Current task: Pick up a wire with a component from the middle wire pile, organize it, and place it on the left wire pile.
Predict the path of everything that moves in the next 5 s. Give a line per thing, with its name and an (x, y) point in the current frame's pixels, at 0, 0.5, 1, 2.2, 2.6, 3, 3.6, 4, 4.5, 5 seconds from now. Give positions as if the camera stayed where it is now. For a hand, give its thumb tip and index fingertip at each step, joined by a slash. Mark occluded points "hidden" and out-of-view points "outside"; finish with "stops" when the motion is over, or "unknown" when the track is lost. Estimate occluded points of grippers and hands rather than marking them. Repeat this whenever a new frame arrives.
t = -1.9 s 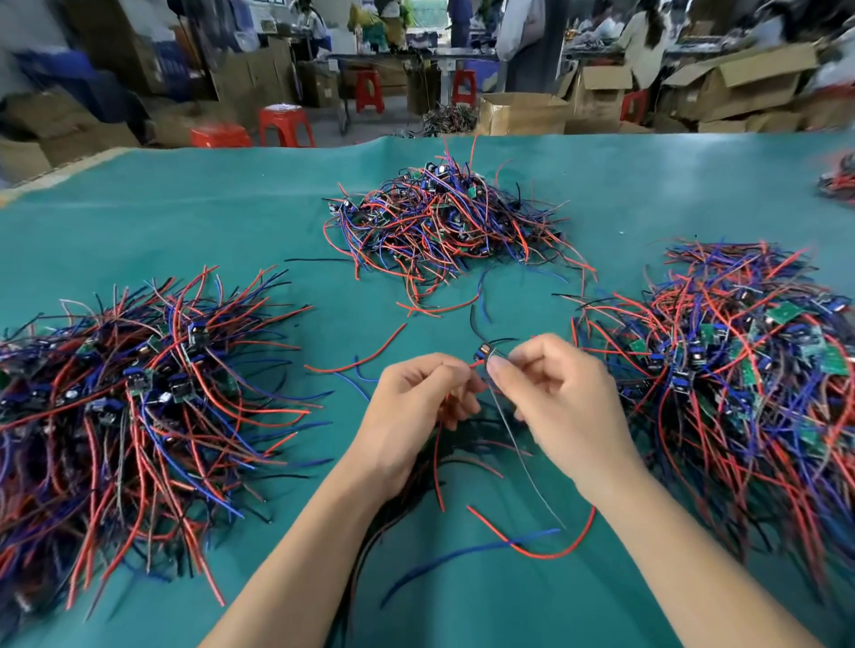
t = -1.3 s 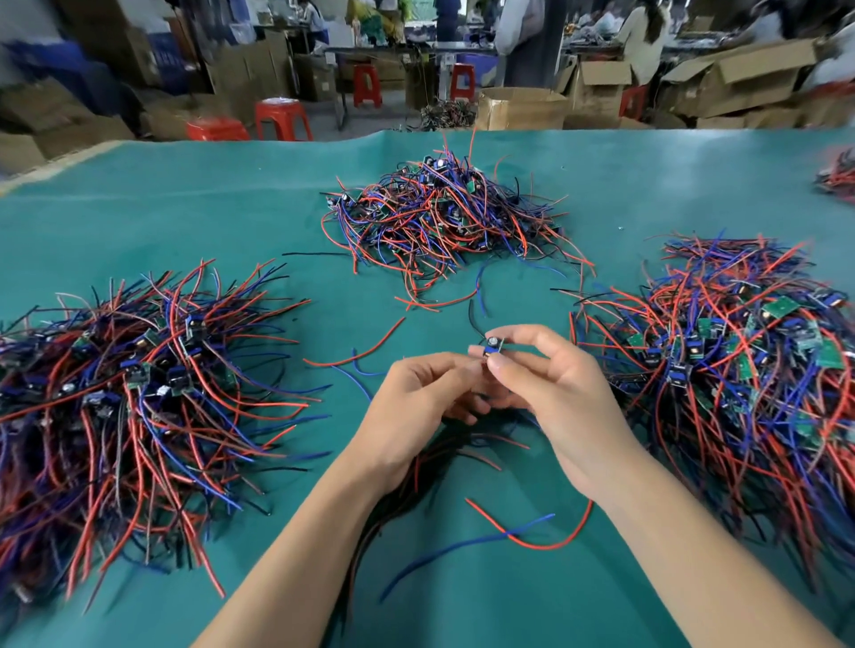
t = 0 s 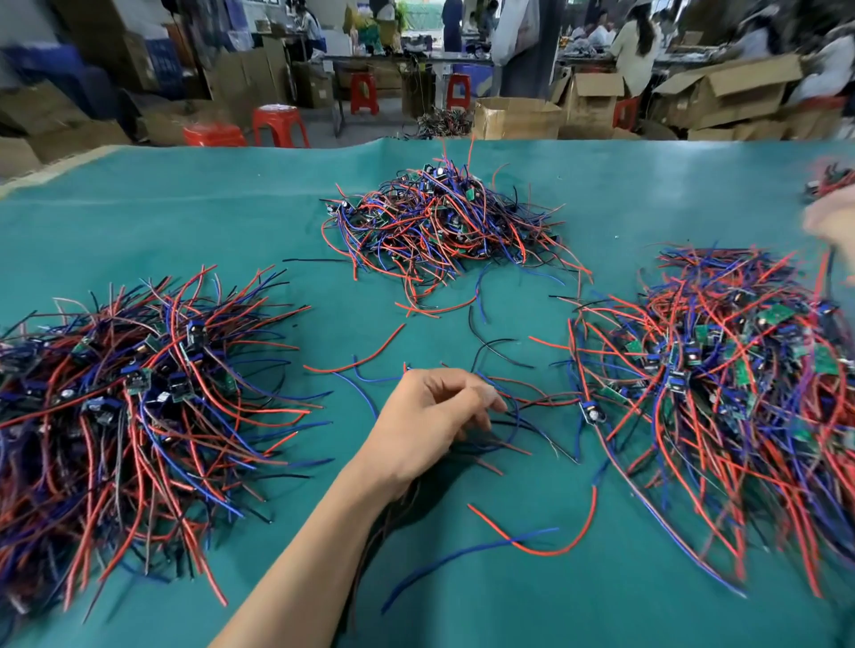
small circuit board with colored wires: hidden hidden (386, 256) (492, 330) (474, 360) (476, 361) (488, 359) (506, 352) (699, 258) hidden
left hand: (486, 390)/(505, 412) (484, 397)/(504, 409) (483, 394)/(503, 406) (479, 398)/(496, 374) (477, 363)/(487, 386) (467, 362)/(494, 379) (476, 353)/(493, 407) (487, 371)/(490, 414) (490, 386)/(497, 419) (483, 385)/(494, 397)
right hand: outside (420, 304)/(418, 290) (454, 284)/(458, 280) (511, 346)/(510, 357) (478, 389)/(481, 413) (544, 328)/(562, 315) (479, 384)/(478, 353) (494, 364)/(499, 338) (669, 263)/(686, 238) (570, 259)/(573, 235)

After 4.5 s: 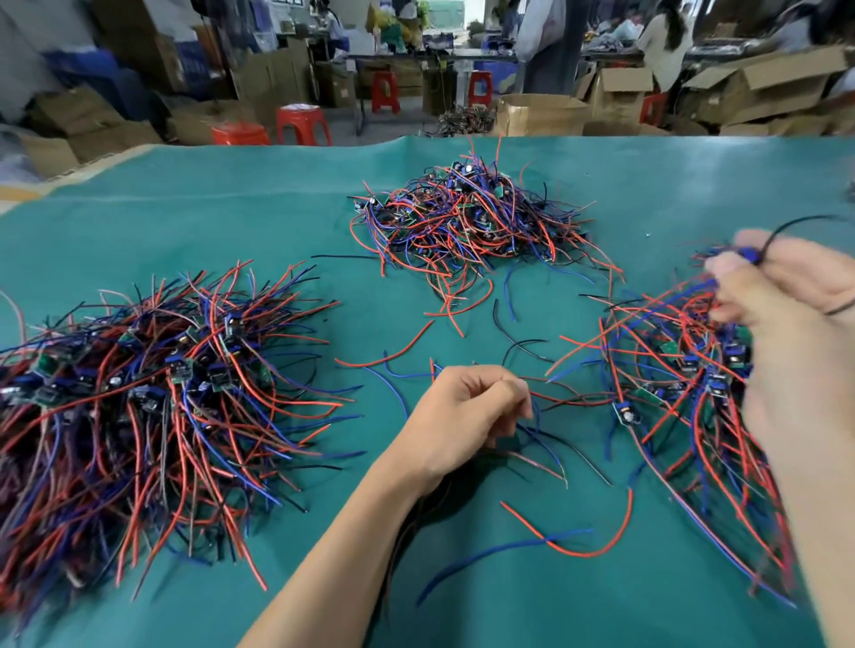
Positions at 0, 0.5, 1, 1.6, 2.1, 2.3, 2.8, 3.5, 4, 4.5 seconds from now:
small circuit board with colored wires: hidden hidden hidden (441, 307) (451, 332) (464, 334) (549, 369) (543, 385) (589, 382) (544, 344)
left hand: (523, 383)/(531, 417) (516, 383)/(528, 395) (518, 385)/(527, 398) (480, 348)/(501, 354) (462, 345)/(492, 353) (477, 357)/(499, 365) (534, 391)/(535, 390) (536, 397)/(532, 409) (534, 402)/(519, 424) (506, 387)/(520, 381)
right hand: (715, 261)/(734, 235) (610, 256)/(612, 232) (451, 300)/(460, 292) (529, 360)/(538, 388) (524, 426)/(531, 461) (535, 414)/(549, 452) (545, 363)/(544, 369) (541, 367)/(541, 371) (704, 301)/(699, 314) (545, 348)/(540, 366)

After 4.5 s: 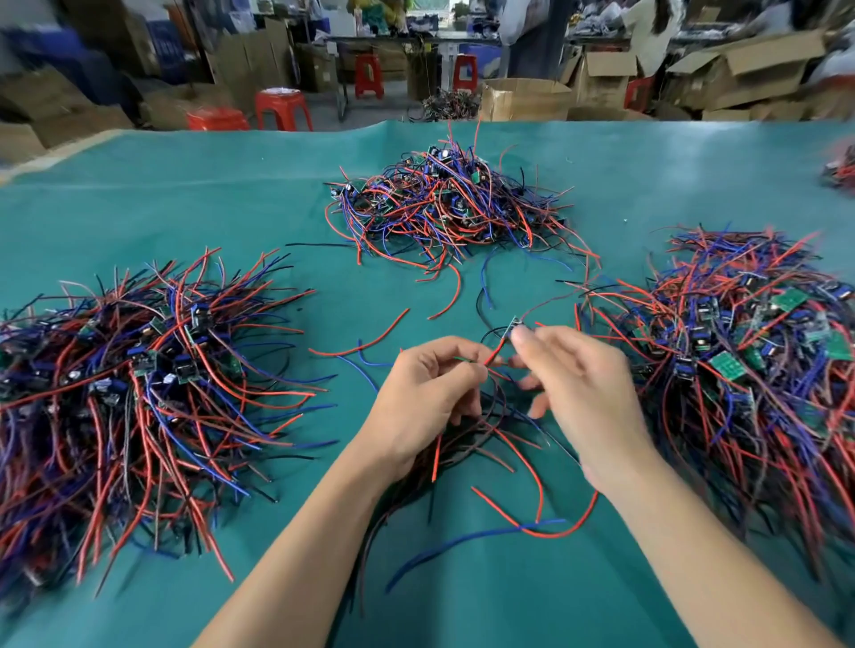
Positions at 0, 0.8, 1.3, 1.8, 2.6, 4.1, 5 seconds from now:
small circuit board with colored wires: (516, 329) (543, 328) (682, 262) hidden hidden hidden hidden
small circuit board with colored wires: hidden hidden hidden hidden hidden (472, 334) (494, 363)
left hand: (479, 373)/(493, 367) (498, 369)/(506, 392) (505, 380)/(519, 395) (486, 374)/(503, 373) (480, 372)/(498, 375) (453, 356)/(473, 353) (497, 383)/(485, 350)
right hand: (515, 332)/(512, 351) (534, 331)/(532, 337) (708, 245)/(696, 250) (593, 280)/(583, 284) (432, 265)/(453, 265) (566, 298)/(521, 365) (495, 360)/(498, 361)

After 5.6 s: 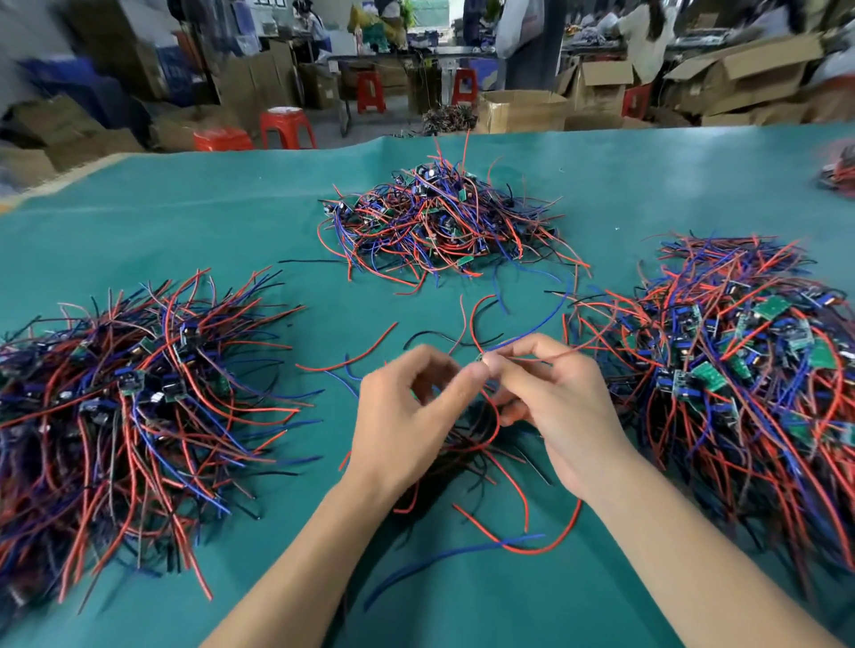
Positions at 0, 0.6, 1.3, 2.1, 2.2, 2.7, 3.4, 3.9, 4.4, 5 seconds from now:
small circuit board with colored wires: (486, 366) (484, 384) (496, 396) (482, 374) (492, 362) (707, 288) hidden hidden hidden hidden
small circuit board with colored wires: hidden hidden hidden hidden hidden hidden (420, 365) (478, 379) (480, 381) (495, 385)
left hand: (485, 365)/(464, 383) (474, 403)/(484, 410) (474, 406)/(486, 418) (477, 388)/(481, 401) (477, 399)/(480, 416) (476, 415)/(487, 427) (438, 367)/(433, 353) (483, 397)/(478, 385) (484, 399)/(484, 388) (485, 398)/(486, 412)
right hand: (484, 360)/(490, 365) (484, 364)/(483, 364) (611, 298)/(609, 308) (476, 371)/(481, 360) (488, 358)/(493, 346) (729, 267)/(729, 256) (489, 381)/(485, 388) (491, 365)/(489, 363) (487, 371)/(488, 371) (559, 324)/(558, 328)

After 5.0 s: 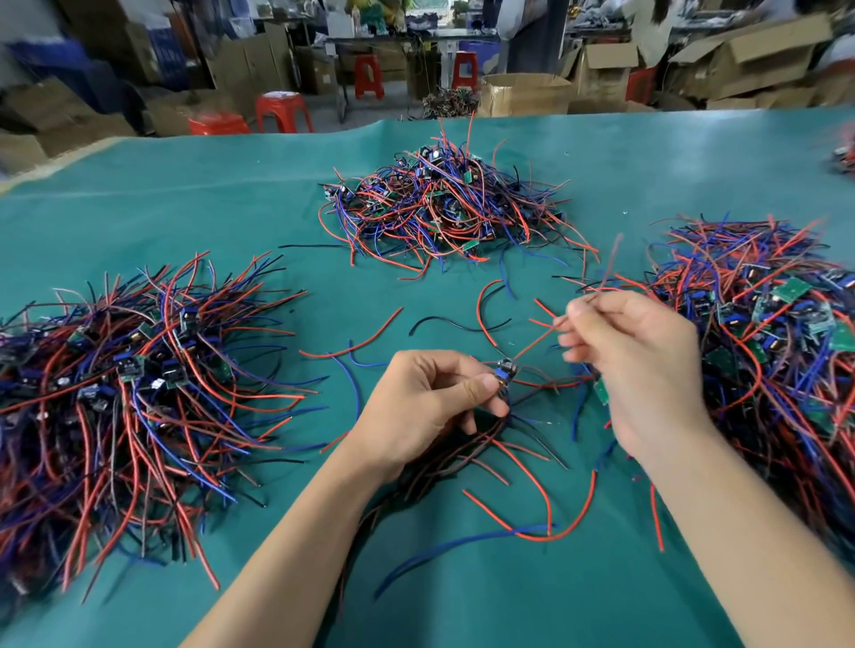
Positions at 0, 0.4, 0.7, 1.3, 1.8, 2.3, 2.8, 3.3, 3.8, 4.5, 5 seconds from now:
small circuit board with colored wires: (505, 370) (490, 352) (507, 341) outside hidden hidden hidden hidden hidden hidden hidden
small circuit board with colored wires: hidden hidden hidden hidden (726, 318) (626, 273) (483, 355) (492, 373) (491, 368) (501, 376) (488, 370)
left hand: (495, 383)/(496, 397) (483, 367)/(482, 373) (498, 374)/(489, 397) (491, 386)/(495, 393) (483, 390)/(487, 395) (479, 359)/(491, 374) (474, 372)/(485, 382) (480, 375)/(488, 392) (478, 370)/(500, 359) (483, 374)/(485, 403) (473, 369)/(487, 381)
right hand: (570, 308)/(569, 311) (510, 325)/(506, 336) (492, 346)/(495, 353) outside (734, 337)/(712, 305) (612, 306)/(615, 269) (488, 378)/(492, 353) (494, 362)/(496, 356) (497, 352)/(497, 345) (512, 348)/(516, 353) (708, 280)/(710, 280)

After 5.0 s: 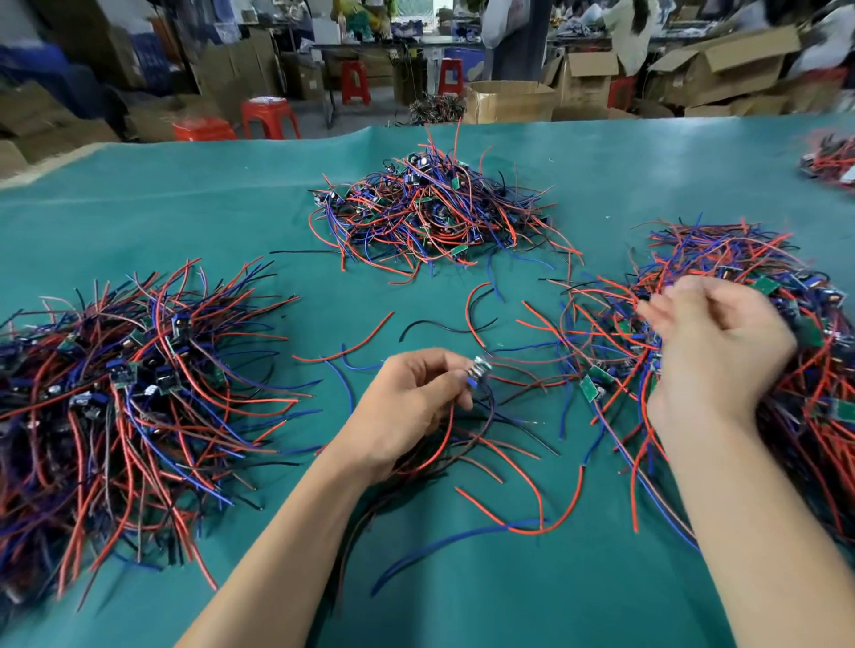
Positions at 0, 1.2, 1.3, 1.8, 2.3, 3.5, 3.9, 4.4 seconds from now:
small circuit board with colored wires: (478, 370) (609, 243) (613, 211) (337, 179) hidden hidden hidden hidden
left hand: (465, 369)/(478, 381) (482, 395)/(496, 411) (474, 400)/(490, 412) (481, 391)/(490, 395) (483, 392)/(495, 385) (440, 327)/(475, 369) (471, 375)/(469, 366) (469, 350)/(474, 379)
right hand: (685, 281)/(686, 281) (578, 256)/(595, 234) (588, 223)/(610, 195) (305, 200)/(308, 175) (390, 257)/(396, 256) (461, 348)/(451, 336) (466, 334)/(472, 322) (472, 331)/(468, 329)

